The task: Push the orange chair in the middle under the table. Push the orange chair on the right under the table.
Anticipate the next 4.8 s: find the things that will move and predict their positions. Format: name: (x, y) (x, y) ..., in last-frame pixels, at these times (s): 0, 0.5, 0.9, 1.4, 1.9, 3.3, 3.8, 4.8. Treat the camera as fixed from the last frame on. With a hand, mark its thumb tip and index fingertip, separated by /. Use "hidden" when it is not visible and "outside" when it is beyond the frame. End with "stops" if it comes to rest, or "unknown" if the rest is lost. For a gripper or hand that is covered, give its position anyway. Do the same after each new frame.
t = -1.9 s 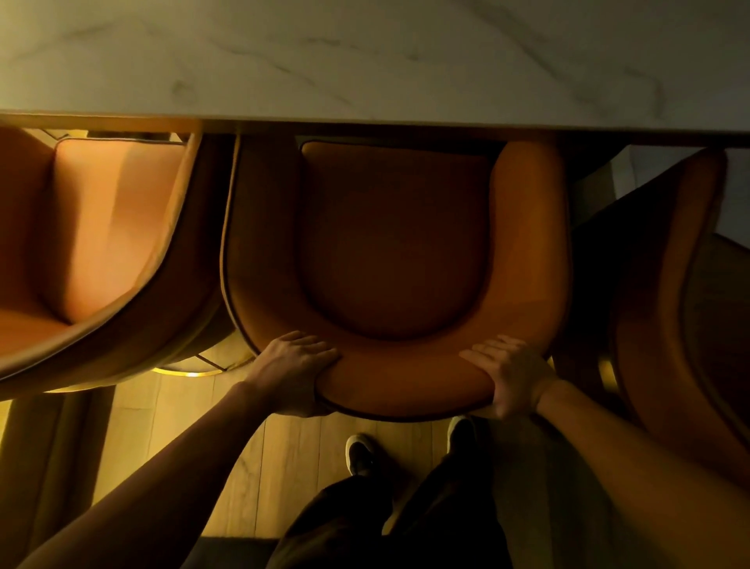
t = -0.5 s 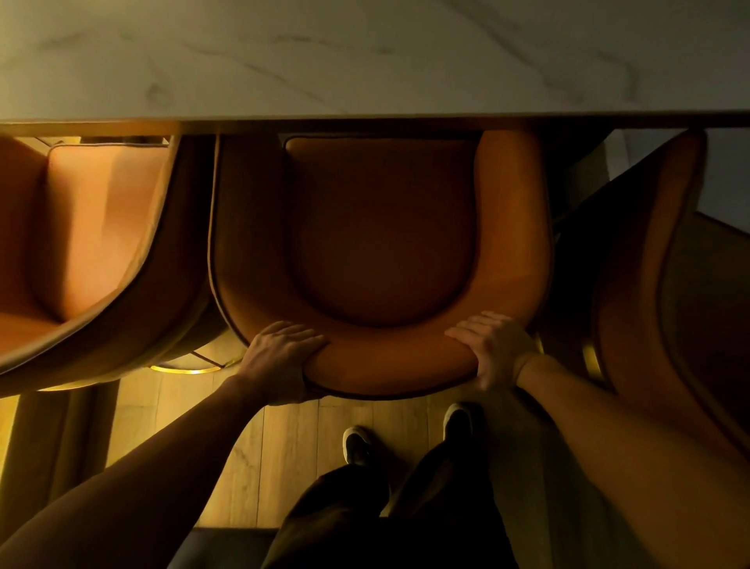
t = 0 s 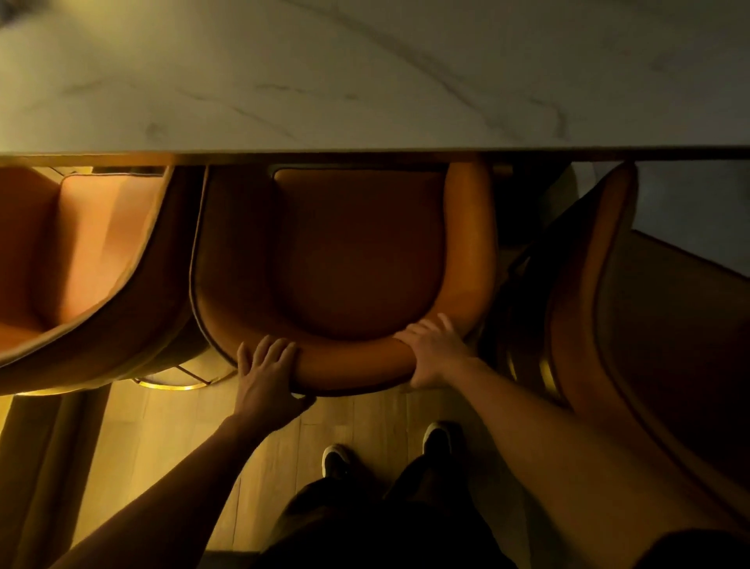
orange leather chair: (656, 340) (656, 340) (656, 340) outside outside outside outside outside
left hand: (313, 405)/(299, 348) (400, 387)/(386, 358) (452, 380)/(443, 361) (542, 373)/(541, 360) (597, 401)/(605, 372) (683, 503)/(695, 446) (710, 535)/(729, 471) (724, 518)/(733, 477)
right hand: (393, 390)/(394, 335) (442, 389)/(441, 345) (553, 395)/(558, 356) (655, 446)/(680, 415) (689, 477)/(714, 461) outside outside outside

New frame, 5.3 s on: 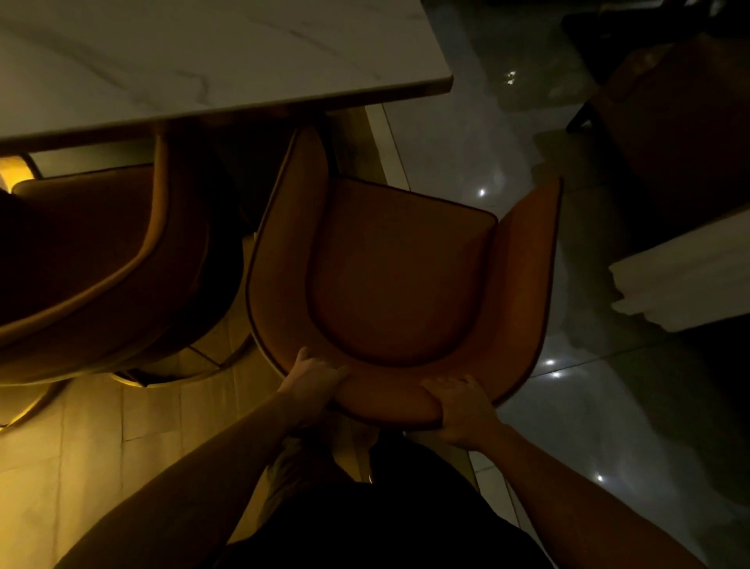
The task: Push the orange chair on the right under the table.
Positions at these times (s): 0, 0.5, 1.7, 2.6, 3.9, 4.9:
orange leather chair: (398, 287) (398, 290) (363, 295) (363, 291) (384, 258) (375, 256)
left hand: (337, 392)/(352, 372) (335, 400)/(352, 375) (306, 433)/(322, 383) (300, 414)/(314, 376) (350, 369)/(363, 339) (394, 396)/(369, 342)
right hand: (421, 430)/(419, 382) (423, 430)/(418, 386) (426, 435)/(414, 380) (459, 408)/(418, 380) (490, 347)/(455, 321) (492, 362)/(496, 294)

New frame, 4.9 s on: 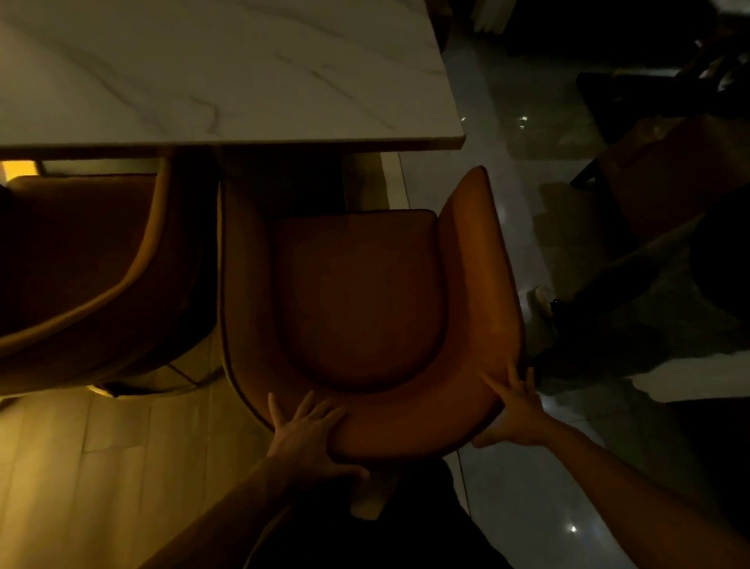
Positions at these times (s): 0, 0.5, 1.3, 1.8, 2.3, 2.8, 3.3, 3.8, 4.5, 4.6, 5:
orange leather chair: (366, 314) (394, 309) (394, 304) (383, 283) (364, 252) (359, 243) (357, 237) (357, 247) stops
left hand: (366, 475)/(348, 403) (394, 474)/(347, 407) (410, 463)/(363, 410) (402, 431)/(353, 383) (372, 390)/(331, 345) (363, 372)/(326, 330) (364, 358)/(325, 314) (372, 367)/(333, 329) (375, 364)/(334, 323) (372, 356)/(332, 314) (373, 359)/(333, 316)
right hand: (472, 446)/(484, 366) (486, 441)/(470, 372) (483, 434)/(469, 382) (470, 406)/(453, 355) (440, 367)/(428, 322) (433, 351)/(423, 310) (431, 336)/(420, 297) (437, 341)/(427, 308) (439, 338)/(428, 302) (436, 332)/(425, 296) (437, 330)/(427, 295)

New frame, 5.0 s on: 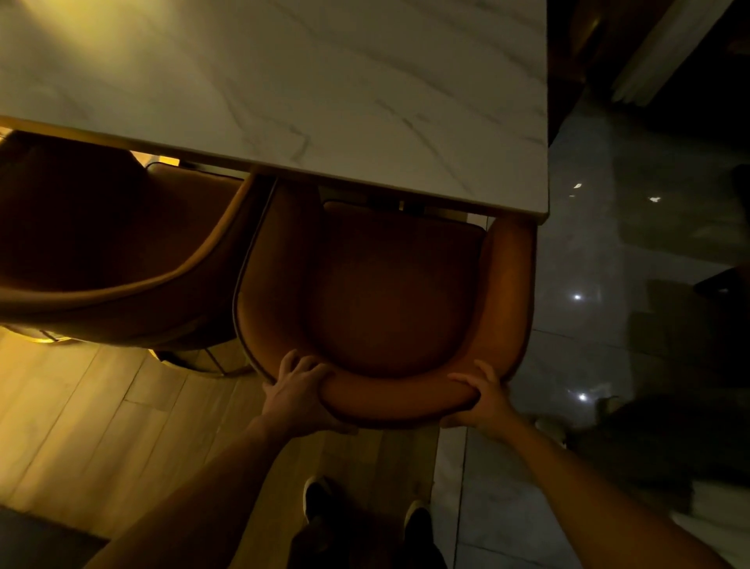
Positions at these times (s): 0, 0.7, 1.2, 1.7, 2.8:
orange leather chair: (387, 300) (387, 300) (384, 301) (383, 302) (365, 307)
left hand: (354, 433)/(338, 366) (354, 431)/(338, 364) (343, 433)/(329, 367) (348, 432)/(331, 366) (328, 426)/(325, 367)
right hand: (439, 425)/(446, 377) (436, 422)/(444, 371) (425, 426)/(439, 389) (431, 428)/(436, 381) (408, 423)/(419, 386)

